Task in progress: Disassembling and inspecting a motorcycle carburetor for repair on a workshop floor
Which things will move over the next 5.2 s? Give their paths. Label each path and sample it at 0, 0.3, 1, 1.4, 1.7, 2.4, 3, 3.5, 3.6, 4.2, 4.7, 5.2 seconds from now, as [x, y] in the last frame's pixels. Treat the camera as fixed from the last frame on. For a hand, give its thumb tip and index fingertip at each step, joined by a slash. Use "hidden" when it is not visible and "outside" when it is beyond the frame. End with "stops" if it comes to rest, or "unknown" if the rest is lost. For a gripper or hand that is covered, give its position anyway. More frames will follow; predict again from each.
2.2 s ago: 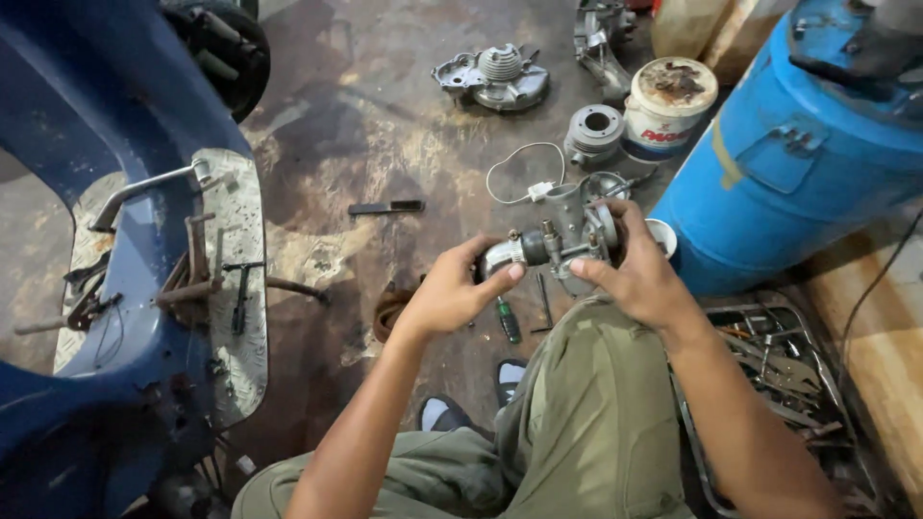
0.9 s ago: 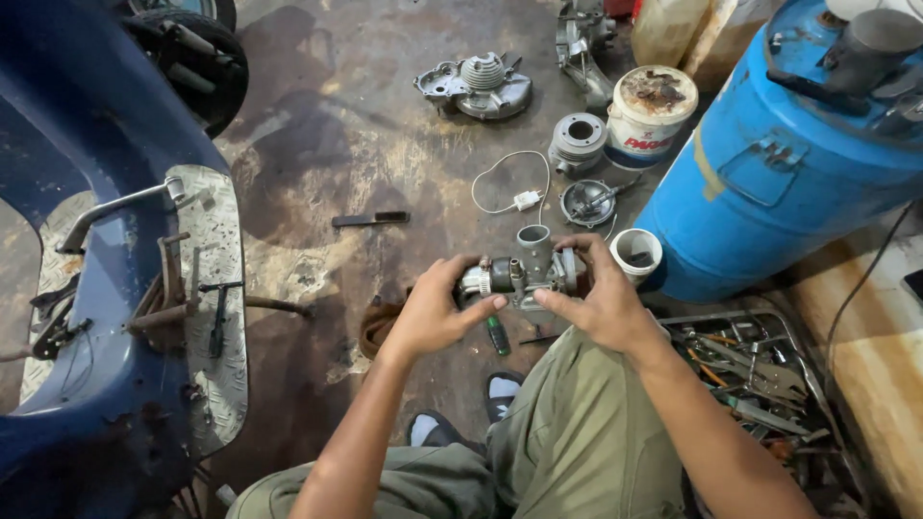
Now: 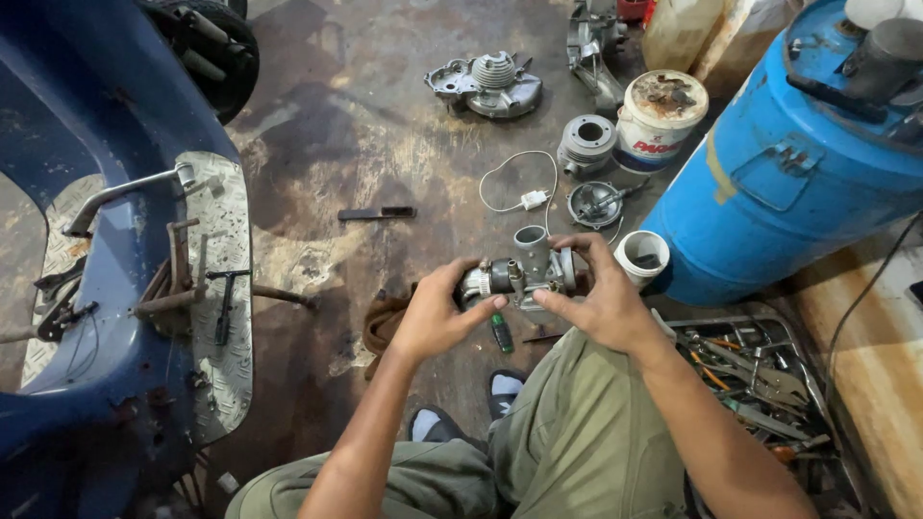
metal carburetor with intake manifold: [525, 272] [525, 273] [526, 273] [525, 270] [524, 271] [511, 277] [511, 280] [490, 288] [495, 282] [495, 271] [480, 310] [486, 309]
left hand: [504, 308]/[486, 266] [501, 305]/[484, 267] [500, 302]/[486, 261] [502, 299]/[487, 259] [500, 298]/[485, 259] [484, 289]/[476, 236] [484, 288]/[477, 236] [466, 289]/[462, 245] [468, 293]/[457, 245] [429, 285]/[427, 278] [458, 295]/[468, 307] [456, 306]/[473, 302]
right hand: [537, 302]/[560, 250] [538, 301]/[560, 250] [535, 304]/[560, 253] [535, 305]/[558, 251] [537, 303]/[559, 249] [498, 315]/[546, 267] [494, 313]/[545, 274] [484, 339]/[515, 305] [501, 339]/[524, 303] [513, 294]/[506, 308] [475, 382]/[510, 352] [511, 373]/[535, 359]

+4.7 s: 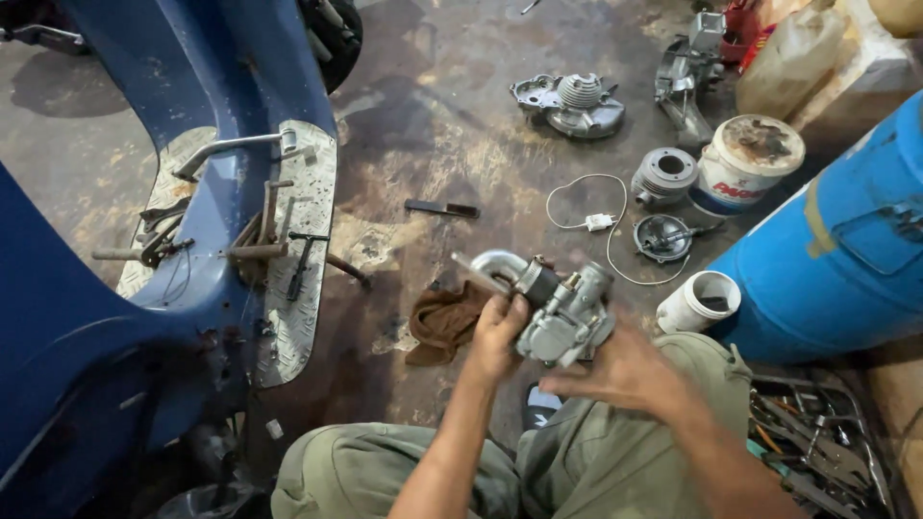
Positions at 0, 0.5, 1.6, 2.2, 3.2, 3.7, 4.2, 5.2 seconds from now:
metal carburetor with intake manifold: [551, 303] [554, 305] [556, 312] [567, 294] [550, 328] [552, 321] [533, 314] [533, 323]
left hand: [535, 284]/[541, 298] [529, 295]/[543, 295] [538, 306]/[550, 282] [438, 261]/[479, 247] [519, 312]/[503, 315] [524, 311]/[503, 315] [494, 299]/[483, 315] [495, 312]/[481, 308]
right hand: [537, 369]/[569, 350] [565, 372]/[590, 364] [556, 394]/[542, 365] [582, 334]/[588, 309] [551, 355]/[552, 312] [558, 355]/[558, 311] [549, 369]/[583, 300] [545, 355]/[548, 283]

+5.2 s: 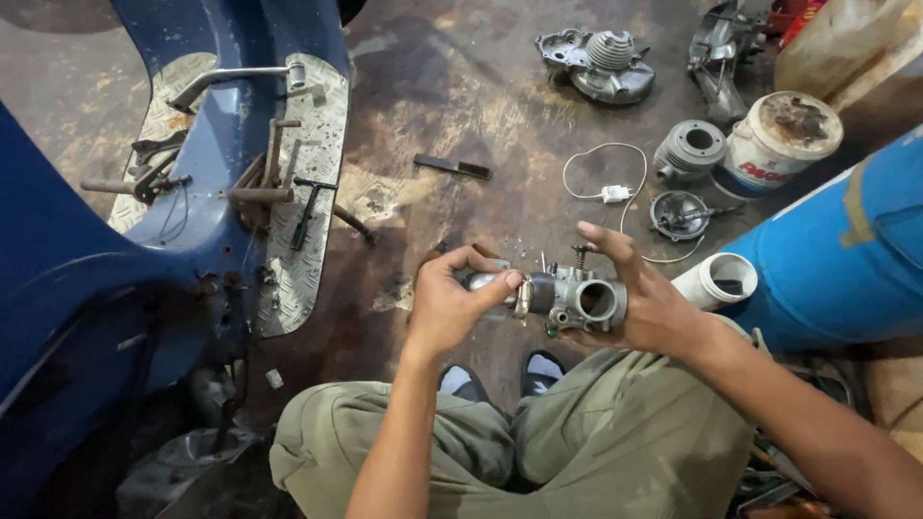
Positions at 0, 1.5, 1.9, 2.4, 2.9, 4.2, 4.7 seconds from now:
metal carburetor with intake manifold: [560, 297] [556, 291] [557, 289] [561, 286] [566, 287] [533, 230] [479, 205]
left hand: [521, 282]/[505, 277] [480, 255]/[492, 251] [499, 267]/[488, 258] [507, 266]/[494, 262] [504, 264]/[494, 261] [522, 261]/[503, 239] [461, 221]/[457, 236]
right hand: [568, 330]/[581, 256] [572, 349]/[598, 330] [576, 345]/[581, 322] [589, 350]/[598, 328] [590, 345]/[619, 330] [542, 239]/[553, 205] [486, 200]/[498, 186]

